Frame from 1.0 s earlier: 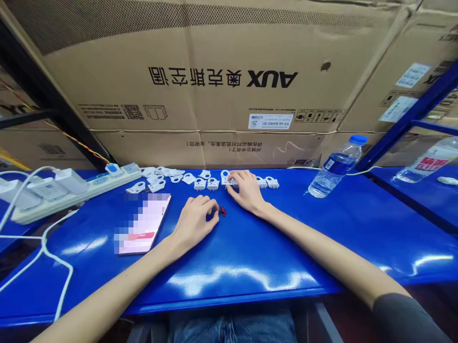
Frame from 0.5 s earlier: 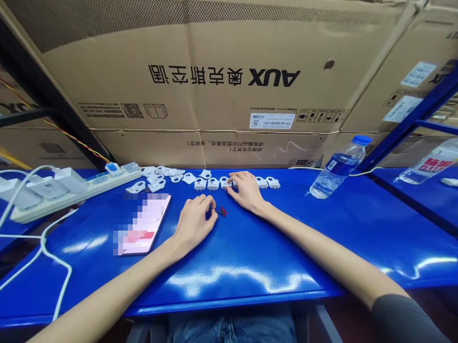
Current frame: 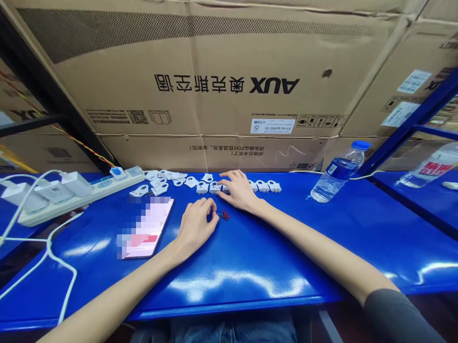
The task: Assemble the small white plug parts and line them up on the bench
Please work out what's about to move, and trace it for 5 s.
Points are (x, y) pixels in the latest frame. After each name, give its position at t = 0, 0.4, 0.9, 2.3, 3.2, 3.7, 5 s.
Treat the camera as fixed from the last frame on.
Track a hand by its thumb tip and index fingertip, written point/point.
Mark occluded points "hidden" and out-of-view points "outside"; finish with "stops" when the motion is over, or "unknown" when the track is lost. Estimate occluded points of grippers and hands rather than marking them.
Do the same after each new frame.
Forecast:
white plug with ring tab: (215, 188) (213, 187) (222, 198) (220, 199) (228, 191) (224, 187) hidden
left hand: (213, 212)/(215, 213) (211, 207)/(211, 200) (215, 204)/(213, 200) (216, 203)/(215, 207) (217, 213)/(219, 217) (212, 213)/(214, 215) (209, 213)/(211, 216)
right hand: (217, 192)/(218, 186) (220, 192)/(218, 189) (230, 205)/(226, 203) (230, 202)/(224, 201) (234, 200)/(232, 198) (230, 194)/(228, 191) (201, 194)/(203, 188)

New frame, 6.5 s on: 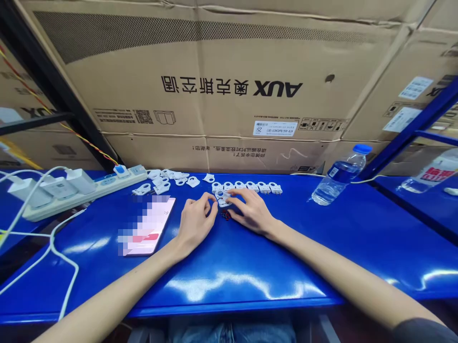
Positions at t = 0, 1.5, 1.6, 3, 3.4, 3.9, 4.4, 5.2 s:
white plug with ring tab: (223, 199) (215, 186) (211, 184) (206, 186) stops
left hand: (215, 203)/(215, 205) (212, 213)/(216, 214) (212, 213)/(215, 214) (231, 224)/(217, 200) (234, 227)/(219, 202) (204, 196)/(205, 181) (188, 193)/(199, 187) (234, 224)/(230, 193)
right hand: (230, 207)/(225, 202) (215, 193)/(215, 186) (212, 193)/(212, 186) (238, 231)/(250, 202) (239, 232)/(250, 204) (277, 196)/(266, 181) (283, 194)/(256, 192) (243, 223)/(246, 197)

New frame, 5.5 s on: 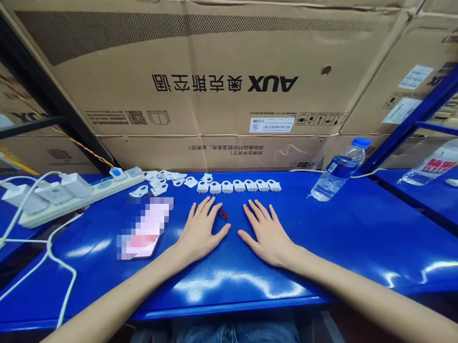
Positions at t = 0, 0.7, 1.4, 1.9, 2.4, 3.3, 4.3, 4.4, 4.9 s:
white plug with ring tab: (273, 186) (274, 185) (271, 182) (244, 203) (238, 215) stops
tiny red button: hidden hidden (223, 206) (224, 207) (232, 215) hidden hidden hidden hidden
left hand: (227, 223)/(222, 204) (219, 216)/(224, 216) (222, 208)/(223, 210) (225, 208)/(224, 207) (229, 214)/(231, 214) (231, 216)/(234, 217) stops
right hand: (238, 230)/(243, 205) (274, 192)/(275, 180) (269, 190)/(273, 184) (244, 218)/(247, 206) (239, 229)/(240, 218) stops

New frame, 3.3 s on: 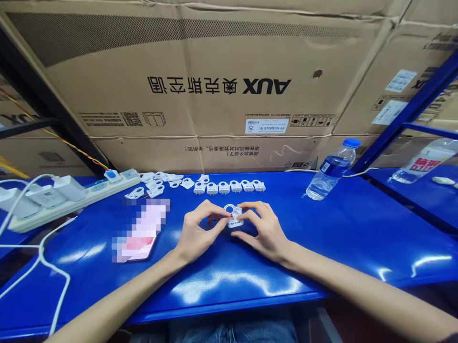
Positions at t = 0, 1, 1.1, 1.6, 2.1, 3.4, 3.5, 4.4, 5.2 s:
white plug with ring tab: (258, 186) (258, 186) (258, 186) (258, 186) (258, 186) (258, 185) (258, 187) (231, 206) (231, 208)
white plug with ring tab: (234, 215) (234, 215) (235, 214) (234, 214) (266, 179) hidden hidden (270, 185) (270, 185)
left hand: (228, 217)/(230, 217) (228, 218)/(233, 219) (229, 219)/(234, 219) (226, 218)/(233, 216) (217, 222)/(221, 218) (219, 210)/(221, 211) (219, 209)/(219, 208) (226, 213)/(228, 213) (227, 211)/(225, 207)
right hand: (233, 231)/(237, 220) (234, 231)/(238, 220) (234, 230)/(239, 219) (234, 230)/(239, 218) (266, 188)/(269, 182) (260, 195)/(261, 187) (260, 195)/(261, 189) (241, 217)/(235, 211) (239, 219)/(234, 213)

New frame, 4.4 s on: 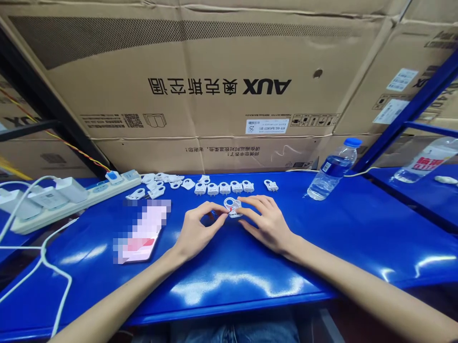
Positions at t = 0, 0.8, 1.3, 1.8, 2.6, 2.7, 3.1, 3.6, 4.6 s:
white plug with ring tab: (248, 186) (248, 186) (248, 186) (248, 186) (248, 186) (248, 186) (248, 186) (239, 208) (232, 212)
white plug with ring tab: (232, 207) (232, 209) (230, 213) (242, 196) (259, 186) stops
left hand: (227, 214)/(228, 214) (227, 212)/(226, 208) (230, 214)/(229, 208) (222, 212)/(221, 209) (222, 223)/(225, 220) (222, 223)/(225, 222) (216, 222)/(222, 222) (228, 227)/(225, 227) (225, 214)/(225, 216)
right hand: (242, 217)/(236, 211) (240, 220)/(235, 213) (238, 226)/(233, 220) (247, 208)/(245, 198) (263, 191)/(263, 185) (262, 192)/(263, 185) (251, 202)/(248, 189) (246, 218)/(240, 212) (239, 224)/(235, 216)

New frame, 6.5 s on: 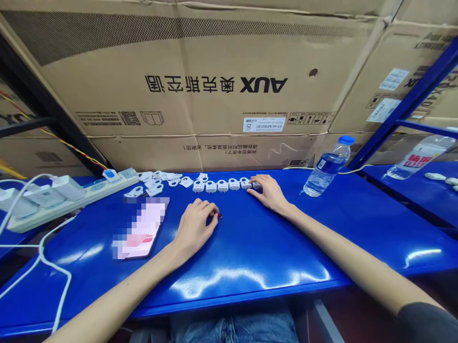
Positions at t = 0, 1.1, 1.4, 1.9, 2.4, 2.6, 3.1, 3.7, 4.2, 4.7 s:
white plug with ring tab: (234, 184) (235, 206) (236, 207) (228, 209) (228, 209) (227, 208) (229, 201) (235, 181) (235, 184) hidden
left hand: (216, 213)/(217, 217) (219, 209)/(221, 208) (219, 207)/(220, 209) (220, 206)/(220, 207) (222, 208)/(225, 206) (220, 206)/(223, 206) (217, 207)/(222, 202) (212, 213)/(216, 211) stops
right hand: (248, 190)/(249, 184) (238, 219)/(234, 209) (238, 221)/(237, 207) (229, 225)/(230, 213) (228, 225)/(229, 214) (228, 224)/(229, 213) (230, 216)/(232, 207) (236, 190)/(236, 183) (236, 191)/(237, 185) (226, 201)/(220, 191)

